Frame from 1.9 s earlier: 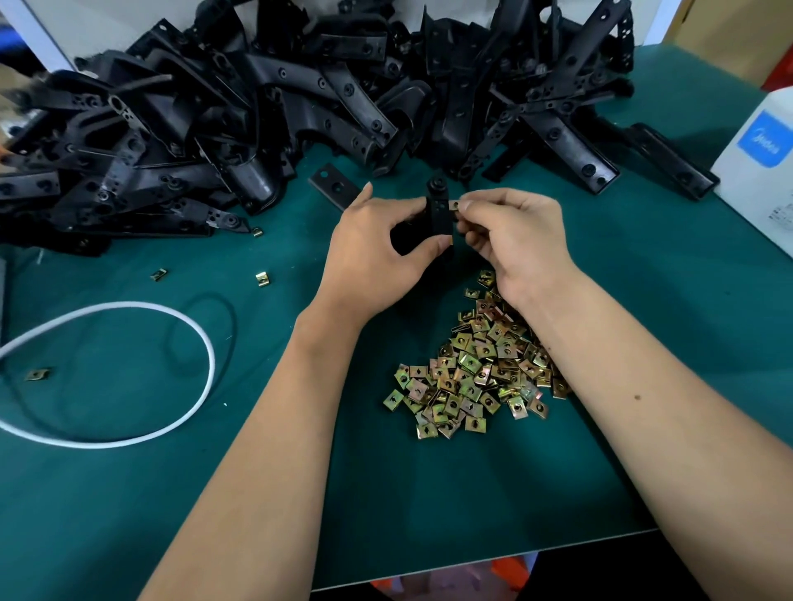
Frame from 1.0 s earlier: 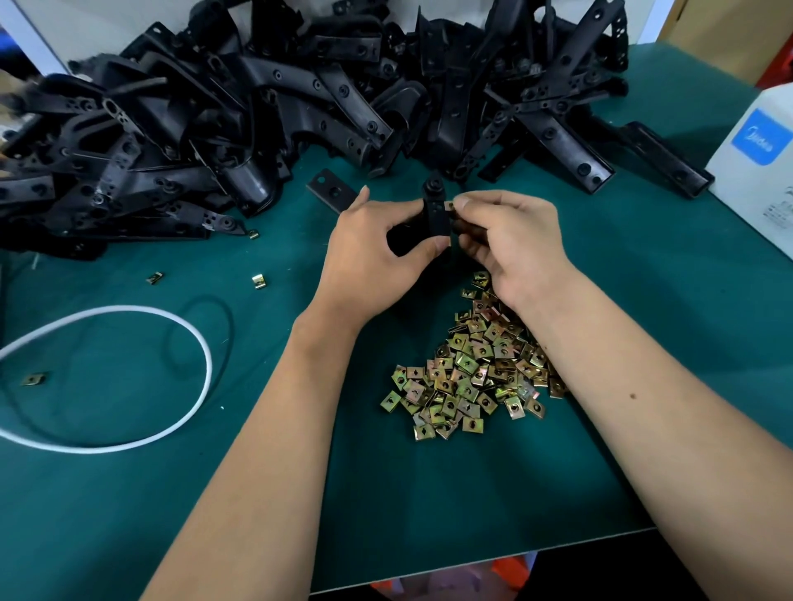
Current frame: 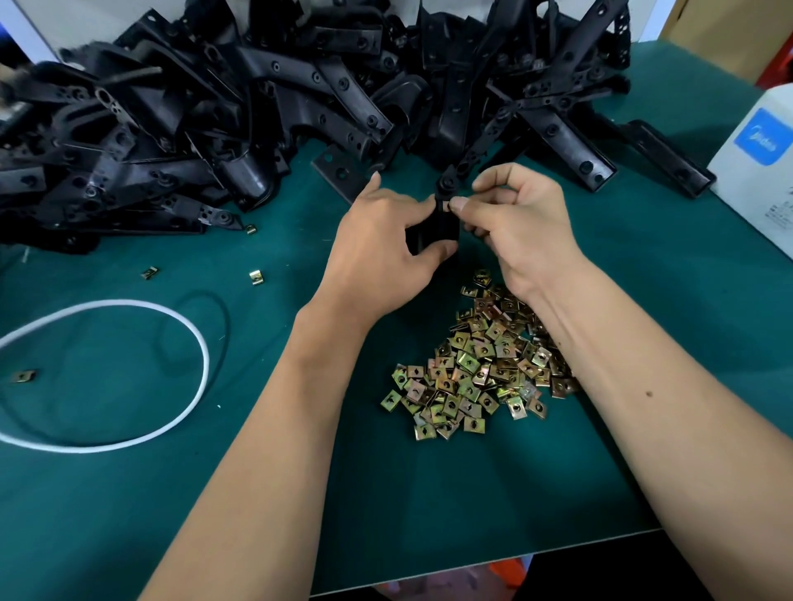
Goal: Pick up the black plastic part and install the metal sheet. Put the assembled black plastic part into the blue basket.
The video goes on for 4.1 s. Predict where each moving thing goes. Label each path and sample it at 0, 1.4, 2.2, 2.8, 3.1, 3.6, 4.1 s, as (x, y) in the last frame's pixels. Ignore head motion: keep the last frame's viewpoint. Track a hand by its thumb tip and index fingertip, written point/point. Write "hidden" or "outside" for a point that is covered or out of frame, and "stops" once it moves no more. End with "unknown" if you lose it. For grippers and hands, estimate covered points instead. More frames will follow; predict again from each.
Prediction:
black plastic bracket: (429, 227) outside hidden hidden hidden hidden hidden
left hand: (450, 233)/(435, 207) outside outside (417, 214)/(419, 210) (207, 219)/(202, 206) (150, 230)/(133, 227) (192, 209)/(182, 212)
right hand: (453, 211)/(474, 193) outside outside (454, 245)/(450, 216) (290, 253)/(247, 199) (194, 226)/(181, 179) (377, 198)/(345, 166)

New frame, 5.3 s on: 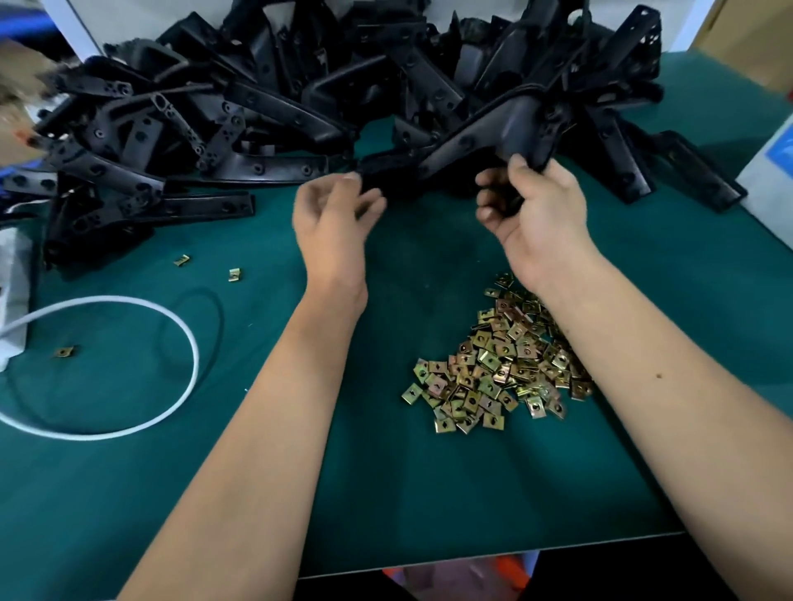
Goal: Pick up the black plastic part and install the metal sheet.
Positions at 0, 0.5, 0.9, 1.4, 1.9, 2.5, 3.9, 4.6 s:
black plastic bracket: (390, 171) (395, 174) (380, 187) (294, 198) (307, 204) (394, 196) (438, 207) (421, 210)
small brass metal clip: hidden hidden hidden hidden (385, 214) (468, 215) hidden hidden
left hand: (352, 182)/(350, 186) (389, 224)/(361, 179) (342, 174)/(368, 206) (298, 177)/(298, 159) (284, 196)/(303, 187) (382, 195)/(375, 181) (454, 212)/(419, 198) (426, 220)/(426, 216)
right hand: (510, 166)/(507, 163) (456, 181)/(464, 168) (441, 172)/(438, 159) (404, 235)/(406, 213) (379, 215)/(393, 216) (468, 222)/(449, 219) (430, 239)/(456, 246) (413, 255)/(429, 236)

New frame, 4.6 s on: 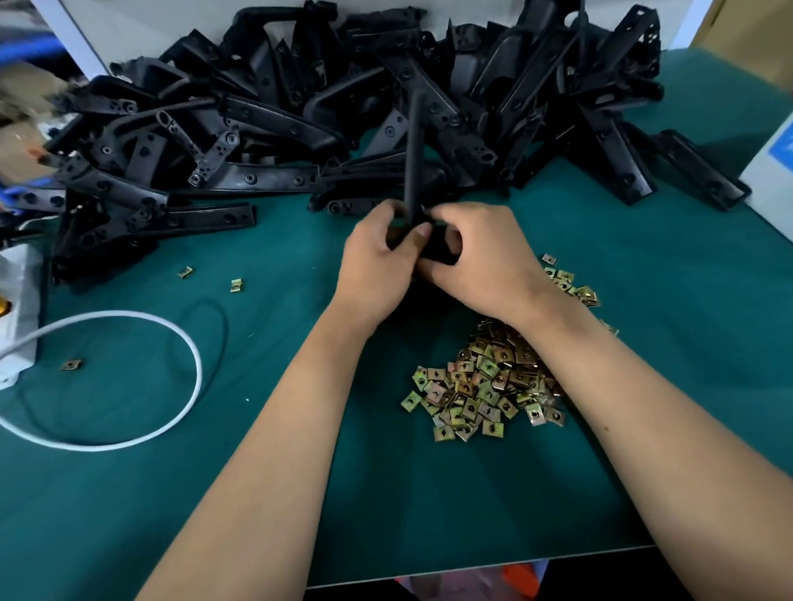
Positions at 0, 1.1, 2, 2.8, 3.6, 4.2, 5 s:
black plastic bracket: (418, 217) (342, 200) (388, 208) (389, 210) (374, 201) (303, 171) (219, 219)
small brass metal clip: hidden (463, 267) (442, 214) (433, 219) (459, 205) (232, 310) (232, 310)
left hand: (423, 227)/(423, 223) (379, 212)/(360, 193) (421, 225)/(406, 193) (426, 230)/(414, 202) (413, 215)/(406, 198) (334, 179)/(331, 175) (283, 213)/(235, 217)
right hand: (411, 262)/(426, 243) (464, 271)/(463, 264) (446, 211)/(447, 199) (436, 219)/(443, 212) (460, 209)/(474, 195) (463, 242)/(463, 244) (456, 244)/(460, 248)

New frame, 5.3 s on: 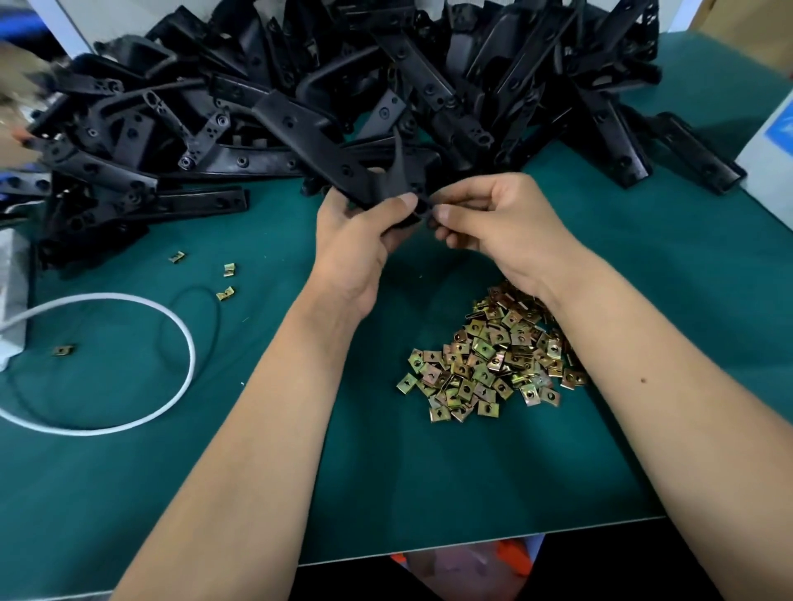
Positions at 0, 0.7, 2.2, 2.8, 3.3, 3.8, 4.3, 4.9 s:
black plastic bracket: (369, 186) (382, 190) (383, 190) (312, 183) (308, 189) (324, 189) (368, 203) (369, 204)
small brass metal clip: (432, 214) (436, 200) (429, 202) (370, 189) (368, 188) (381, 192) (413, 221) (413, 230)
small brass metal clip: hidden hidden hidden (401, 386) (378, 298) (411, 227) (435, 186) (426, 190)
left hand: (410, 211)/(393, 190) (415, 214)/(411, 188) (425, 221)/(400, 203) (371, 204)/(349, 184) (362, 195)/(348, 185) (373, 198)/(366, 187) (408, 204)/(400, 184) (408, 194)/(411, 191)
right hand: (436, 216)/(432, 208) (436, 192)/(435, 208) (436, 197)/(441, 219) (390, 398)/(384, 371) (369, 293)/(377, 294) (420, 218)/(406, 215) (440, 192)/(439, 176) (431, 197)/(432, 189)

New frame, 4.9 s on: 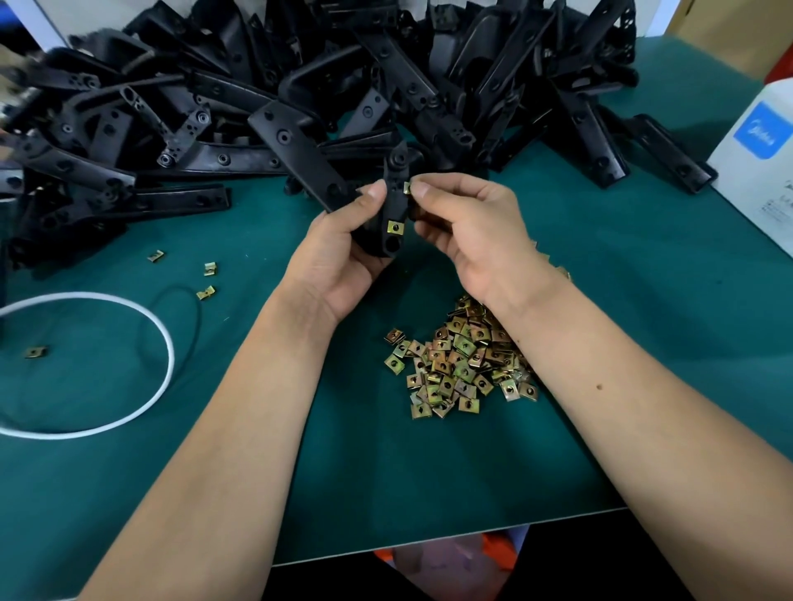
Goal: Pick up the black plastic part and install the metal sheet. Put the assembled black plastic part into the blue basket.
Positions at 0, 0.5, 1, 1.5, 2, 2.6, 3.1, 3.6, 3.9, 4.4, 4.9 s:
black plastic bracket: (351, 202) (350, 204) (356, 208) (368, 201) outside outside hidden hidden hidden hidden hidden
black plastic bracket: hidden hidden hidden hidden hidden hidden hidden (371, 162) (371, 162) (364, 121) (351, 200)
left hand: (390, 192)/(393, 189) (387, 195)/(392, 192) (395, 203)/(400, 199) (402, 198)/(406, 193) outside outside outside (332, 190)/(346, 193) (291, 195)/(299, 199) (341, 170)/(354, 187) (381, 184)/(377, 193)
right hand: (413, 195)/(413, 188) (413, 199)/(420, 188) (409, 201)/(428, 191) (417, 191)/(418, 177) outside outside outside (405, 239)/(398, 223) (373, 212)/(395, 132) (381, 112)/(380, 154) (481, 181)/(511, 220)

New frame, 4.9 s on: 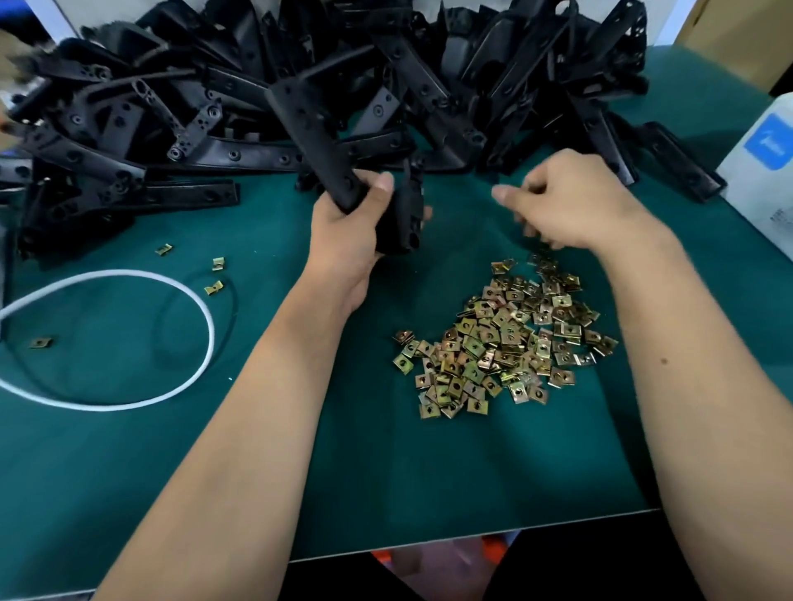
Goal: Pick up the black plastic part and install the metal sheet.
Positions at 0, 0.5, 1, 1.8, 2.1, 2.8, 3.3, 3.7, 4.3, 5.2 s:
black plastic bracket: (362, 198) (356, 199) (352, 201) (324, 205) (319, 209) (309, 191) (324, 201) (320, 195) stops
small brass metal clip: hidden hidden hidden hidden hidden (373, 245) (372, 278) (388, 241) (386, 239) (383, 237)
pile of brass metal clips: (498, 341) (484, 341) (465, 341) (413, 364) (417, 349) stops
left hand: (392, 183)/(387, 192) (341, 168)/(364, 178) (343, 172)/(354, 190) (299, 176)/(327, 195) (322, 167)/(332, 182) (361, 185)/(362, 169) (367, 192)/(371, 177) (365, 190)/(368, 173) stops
right hand: (491, 183)/(520, 223) (436, 233)/(467, 244) (430, 258)/(472, 268) (380, 292)/(401, 265) (372, 300)/(382, 281) (377, 256)/(383, 240) (374, 280)/(375, 265) (393, 234)/(393, 234) (387, 248)/(375, 228) (388, 234)/(380, 241)

